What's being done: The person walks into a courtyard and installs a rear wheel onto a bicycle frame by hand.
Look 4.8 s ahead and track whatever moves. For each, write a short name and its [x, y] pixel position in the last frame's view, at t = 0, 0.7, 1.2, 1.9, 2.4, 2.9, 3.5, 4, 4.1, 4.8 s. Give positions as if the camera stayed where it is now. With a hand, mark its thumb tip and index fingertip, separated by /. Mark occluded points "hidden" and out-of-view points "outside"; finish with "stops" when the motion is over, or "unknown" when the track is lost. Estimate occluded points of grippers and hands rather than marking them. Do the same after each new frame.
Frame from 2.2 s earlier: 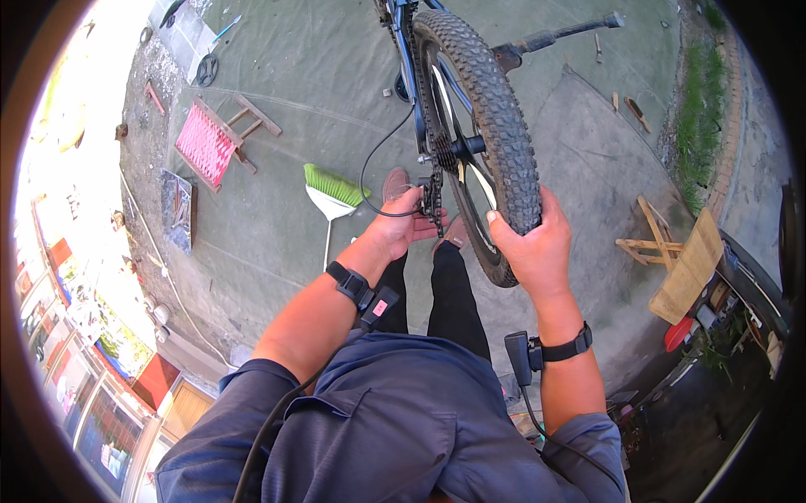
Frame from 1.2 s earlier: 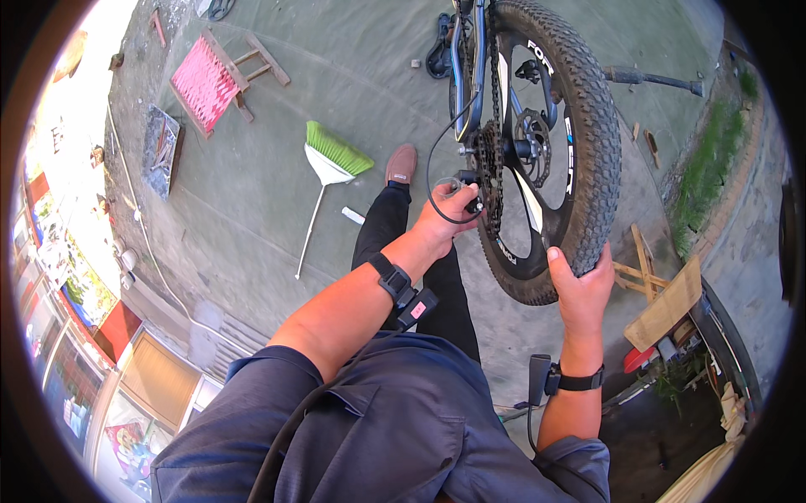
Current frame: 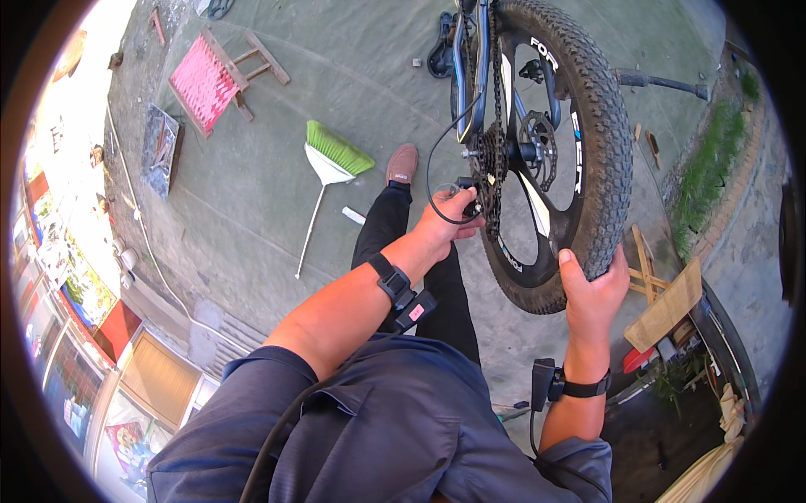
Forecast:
black bicycle rear wheel with knobby tire: [549, 153] [555, 188] [558, 202] [557, 174] [556, 176] [554, 174] [551, 172] [565, 181] [571, 179] [553, 158]
black rear derailleur: [470, 197] [476, 222] [440, 210] [466, 211] [457, 201] [460, 208] [461, 203] [470, 213] [471, 211] [464, 193]
left hand: [475, 190]/[474, 201] [474, 206]/[482, 222] [447, 201]/[443, 215] [470, 199]/[475, 216] [461, 193]/[464, 211] [468, 197]/[466, 213] [467, 189]/[468, 211] [477, 199]/[469, 215] [478, 197]/[473, 213] [467, 178]/[474, 194]
right hand: [569, 255]/[586, 236] [569, 304]/[589, 286] [578, 325]/[597, 303] [574, 294]/[593, 272] [568, 294]/[590, 268] [561, 289]/[583, 261] [555, 286]/[578, 256] [575, 311]/[606, 272] [581, 311]/[614, 271] [564, 255]/[587, 229]

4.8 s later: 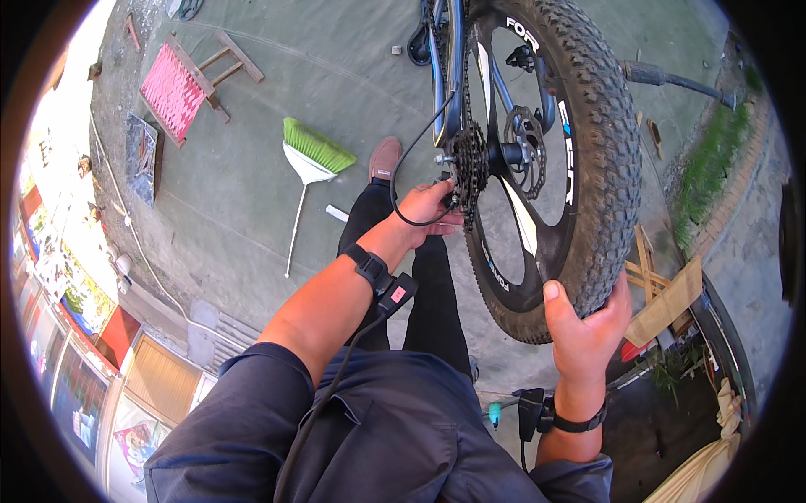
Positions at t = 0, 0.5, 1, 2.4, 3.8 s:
black bicycle rear wheel with knobby tire: [547, 158] [547, 157] [532, 158] [503, 147] [499, 160]
black rear derailleur: [450, 192] [446, 184] [427, 111] stops
left hand: [450, 178]/[459, 195] [446, 172]/[449, 183] [403, 193]/[394, 190] [242, 100]/[241, 95] [193, 129]/[197, 128]
right hand: [552, 286]/[581, 254] [546, 292]/[580, 258] [526, 302]/[582, 265] [503, 292]/[554, 280] [372, 187]/[389, 183]

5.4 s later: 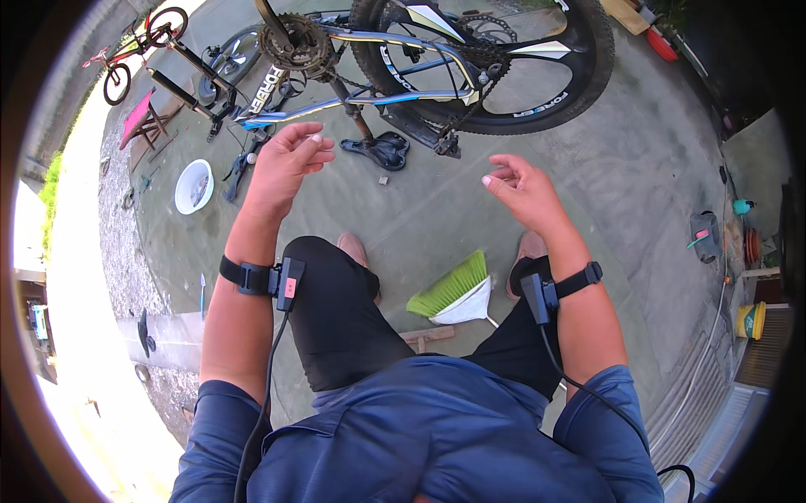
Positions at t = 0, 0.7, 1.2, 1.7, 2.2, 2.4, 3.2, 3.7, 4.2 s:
black rear derailleur: [447, 145] [447, 145] [452, 153] [461, 156] [498, 151] [511, 147] [530, 144] [522, 147] [506, 146]
left hand: [317, 136]/[321, 128] [407, 119]/[409, 120] [401, 102]/[403, 104] [405, 105]/[407, 107] [421, 116]/[420, 117] [426, 112]/[424, 109] [492, 160]/[488, 160] [516, 159]/[507, 167] [493, 152]/[502, 171]
right hand: [488, 182]/[493, 163] [478, 155]/[482, 150] [452, 163]/[461, 160] [463, 166]/[471, 166] [501, 158]/[504, 156] [518, 154]/[522, 152] [537, 145]/[538, 145] [529, 145]/[529, 151] [515, 147]/[512, 149]

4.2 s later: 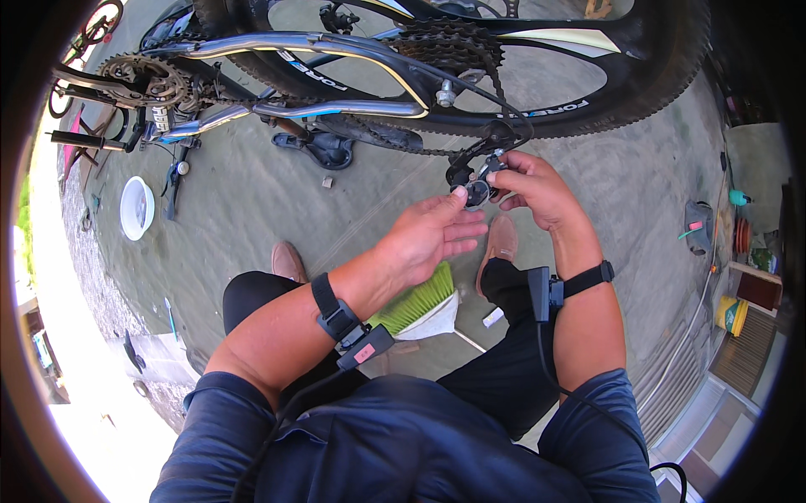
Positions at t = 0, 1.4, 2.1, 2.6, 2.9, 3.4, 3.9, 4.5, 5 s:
black rear derailleur: [479, 181] [517, 190] [527, 196] [532, 207] [516, 223] [520, 218] [515, 226] [516, 237] [516, 234]
left hand: [458, 187]/[472, 205] [494, 199]/[485, 189] [503, 218]/[498, 196] [522, 224]/[506, 194] [489, 243]/[476, 204] [387, 284]/[373, 252] [402, 285]/[391, 249] [399, 289]/[390, 255] unknown
right hand: [492, 176]/[489, 173] [528, 183]/[534, 167] [555, 160]/[541, 166] [562, 157]/[546, 168] [547, 159]/[542, 164] [548, 158]/[546, 161] [537, 172]/[540, 164] [529, 173]/[534, 167] [530, 174]/[533, 165]

